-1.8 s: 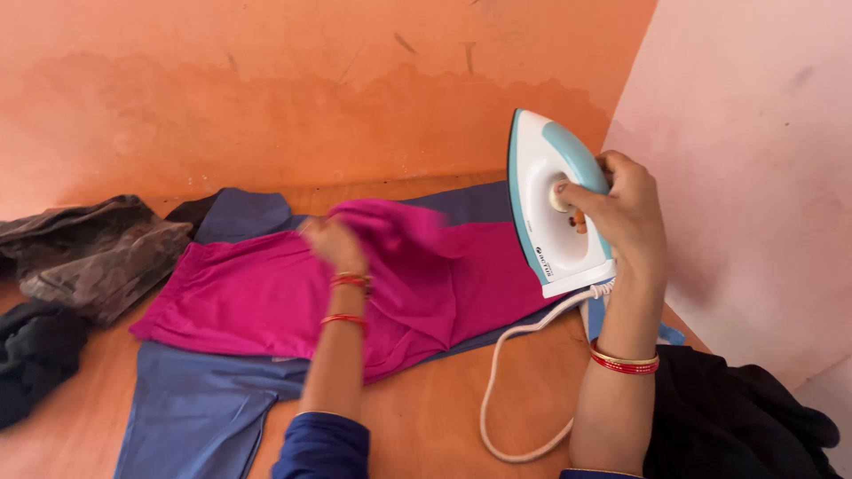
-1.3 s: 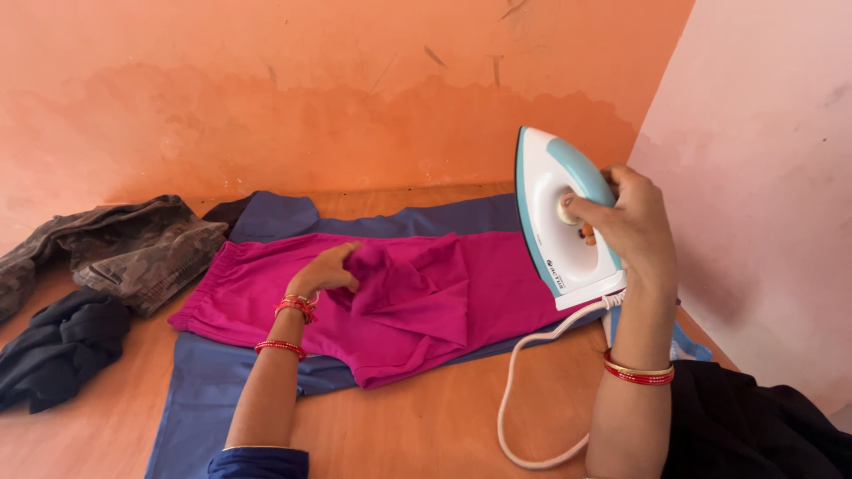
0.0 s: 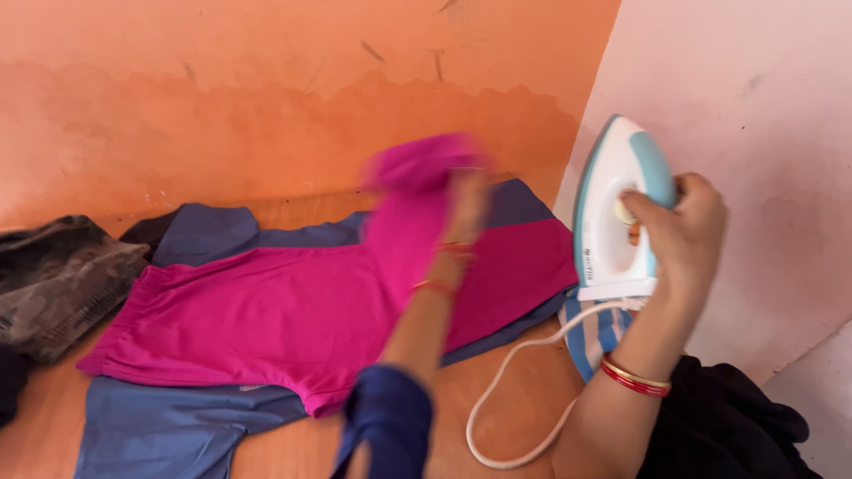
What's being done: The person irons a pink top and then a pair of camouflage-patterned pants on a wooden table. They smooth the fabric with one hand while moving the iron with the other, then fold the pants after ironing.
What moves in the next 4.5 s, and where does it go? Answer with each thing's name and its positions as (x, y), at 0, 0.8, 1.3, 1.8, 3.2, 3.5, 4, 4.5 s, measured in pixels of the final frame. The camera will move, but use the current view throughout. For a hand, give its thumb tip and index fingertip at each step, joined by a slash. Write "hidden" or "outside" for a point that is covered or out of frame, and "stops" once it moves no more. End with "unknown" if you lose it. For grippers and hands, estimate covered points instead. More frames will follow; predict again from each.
white and teal electric iron: (620, 210) (513, 239) (450, 302) (508, 259) (326, 324) (384, 338) (505, 268) (504, 274)
pink garment: (339, 309) (311, 305) (298, 300) stops
left hand: (480, 169)/(479, 179) (388, 253)/(391, 240) (386, 233)/(391, 225) (309, 263)/(315, 250) (218, 269)/(228, 253) (219, 266)/(229, 253) (333, 290)/(335, 272) (390, 307)/(387, 277)
right hand: (626, 193)/(644, 196) (510, 212)/(518, 208) (434, 272)/(448, 267) (513, 230)/(514, 226) (300, 312)/(303, 295) (357, 311)/(370, 301) (491, 238)/(504, 228) (492, 236)/(500, 221)

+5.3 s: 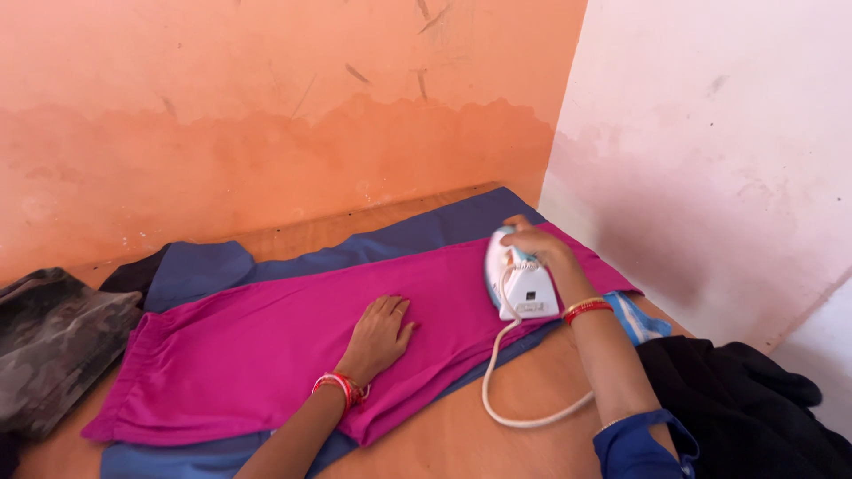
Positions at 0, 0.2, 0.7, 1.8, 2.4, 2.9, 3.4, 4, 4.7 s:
white and teal electric iron: (518, 277) (495, 306) (468, 311) (426, 361) (345, 303) (364, 414) (348, 400) (328, 341) (485, 299)
left hand: (414, 323)/(404, 300) (411, 326)/(405, 309) (385, 415)/(387, 363) (332, 419)/(341, 401) (274, 412)/(248, 360) (246, 395)/(215, 360) (211, 398)/(171, 368) (197, 399)/(172, 367) (200, 396)/(174, 367)
right hand: (502, 243)/(505, 222) (473, 276)/(463, 250) (443, 279)/(433, 253) (395, 330)/(384, 308) (326, 279)/(326, 265) (346, 390)/(314, 366) (326, 375)/(323, 362) (313, 310)/(321, 308) (471, 272)/(482, 253)

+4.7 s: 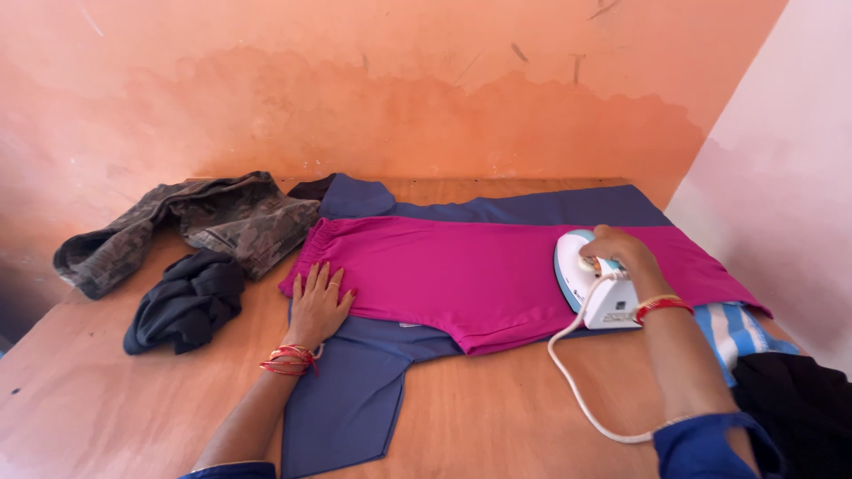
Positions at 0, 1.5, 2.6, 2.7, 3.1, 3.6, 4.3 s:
white and teal electric iron: (594, 279) (636, 337) (696, 308) (706, 314) (710, 318) (709, 342) (709, 342)
left hand: (352, 293)/(337, 268) (346, 289)/(334, 269) (347, 288)/(336, 271) (347, 288)/(336, 270) (345, 288)/(335, 272) (277, 280)/(265, 260) (240, 283)/(226, 240)
right hand: (584, 254)/(598, 241) (610, 300)/(623, 284) (702, 322)/(731, 314) (711, 331)/(747, 317) (710, 339)/(748, 322) (494, 331)/(498, 304) (388, 316)/(388, 298)

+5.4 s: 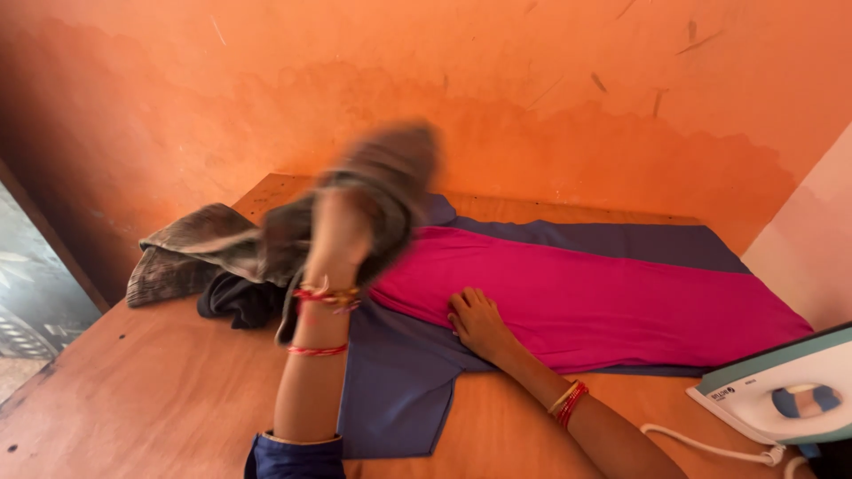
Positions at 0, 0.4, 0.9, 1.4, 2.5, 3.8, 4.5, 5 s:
camouflage pants: (313, 224) (385, 321) (367, 317) (474, 262) (489, 380) (431, 352) (455, 346) (449, 305)
left hand: (364, 178)/(377, 163) (410, 262)/(418, 237) (303, 335)/(332, 271) (247, 224)/(257, 202) (442, 264)/(440, 238) (314, 208)/(312, 193) (262, 124)/(252, 112) (387, 265)/(375, 242)
right hand: (451, 316)/(451, 302) (464, 320)/(463, 306) (458, 324)/(453, 308) (570, 290)/(560, 270) (506, 327)/(492, 279) (481, 370)/(451, 320) (724, 244)/(732, 224) (566, 267)/(572, 264)

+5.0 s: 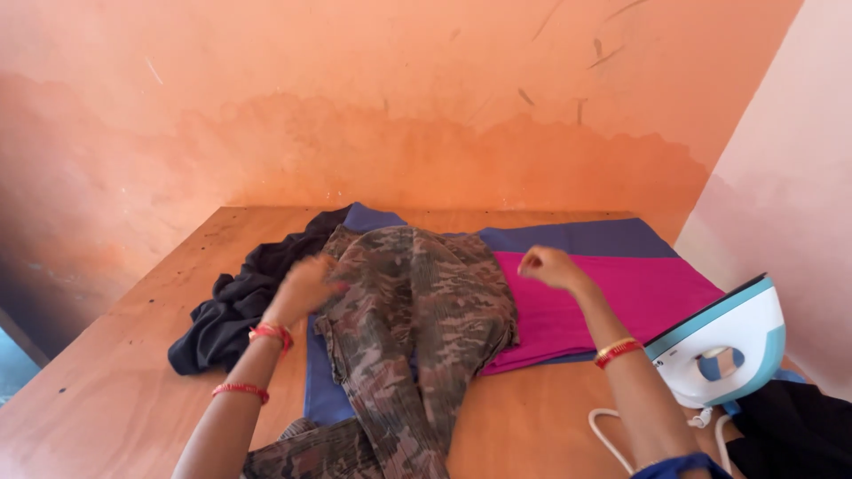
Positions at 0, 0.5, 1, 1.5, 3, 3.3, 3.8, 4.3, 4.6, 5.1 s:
camouflage pants: (410, 319) (410, 313) (408, 315) (404, 304) (419, 320) (415, 320) (415, 322) (422, 314) (425, 314) (429, 322)
left hand: (346, 286)/(333, 265) (369, 419)/(398, 382) (384, 404)/(394, 400) (226, 361)/(244, 355) (316, 323)/(326, 300) (361, 335)/(370, 317) (404, 360)/(415, 344) (546, 453)/(546, 380) (554, 350)/(553, 336) (517, 427)/(531, 405)
right hand: (518, 271)/(525, 269) (494, 375)/(485, 350) (459, 386)/(437, 383) (632, 265)/(619, 269) (575, 335)/(567, 317) (567, 360)/(553, 344) (610, 382)/(601, 361) (615, 389)/(598, 359) (672, 333)/(654, 337) (761, 376)/(786, 363)

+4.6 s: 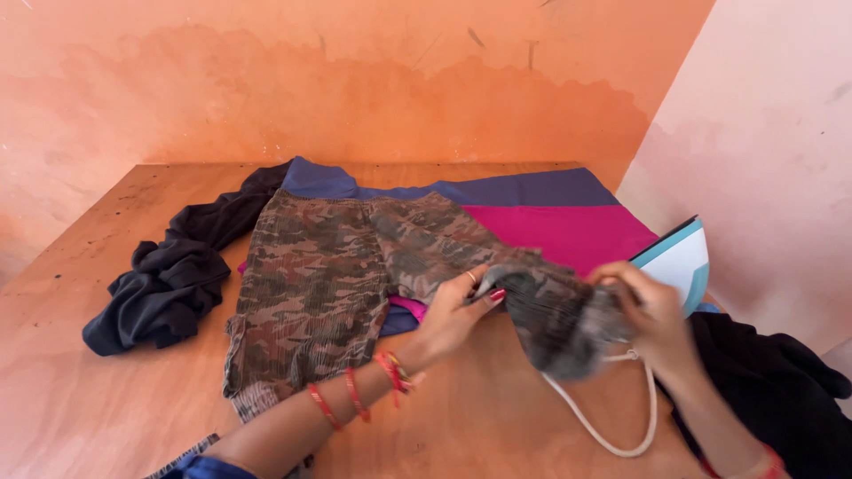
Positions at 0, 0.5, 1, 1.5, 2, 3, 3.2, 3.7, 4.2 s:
white and teal electric iron: (676, 266) (676, 266) (643, 278) (541, 231) (432, 262) (412, 258) (375, 266) (372, 264) (357, 273)
camouflage pants: (373, 277) (377, 285) (379, 273) (374, 280) (343, 298) stops
left hand: (503, 303)/(503, 290) (469, 380)/(483, 358) (358, 311)/(376, 290) (352, 292)/(355, 278) (355, 311)/(344, 272) (239, 277)/(250, 264) (234, 277)/(238, 259) (324, 315)/(327, 281) (310, 358)/(326, 331)
right hand: (612, 279)/(595, 284) (685, 312)/(706, 299) (666, 304)/(666, 298) (549, 221)/(546, 221) (415, 241)/(428, 241) (402, 240)/(417, 240) (356, 248)/(369, 243) (360, 246)/(374, 241) (348, 267)/(361, 256)

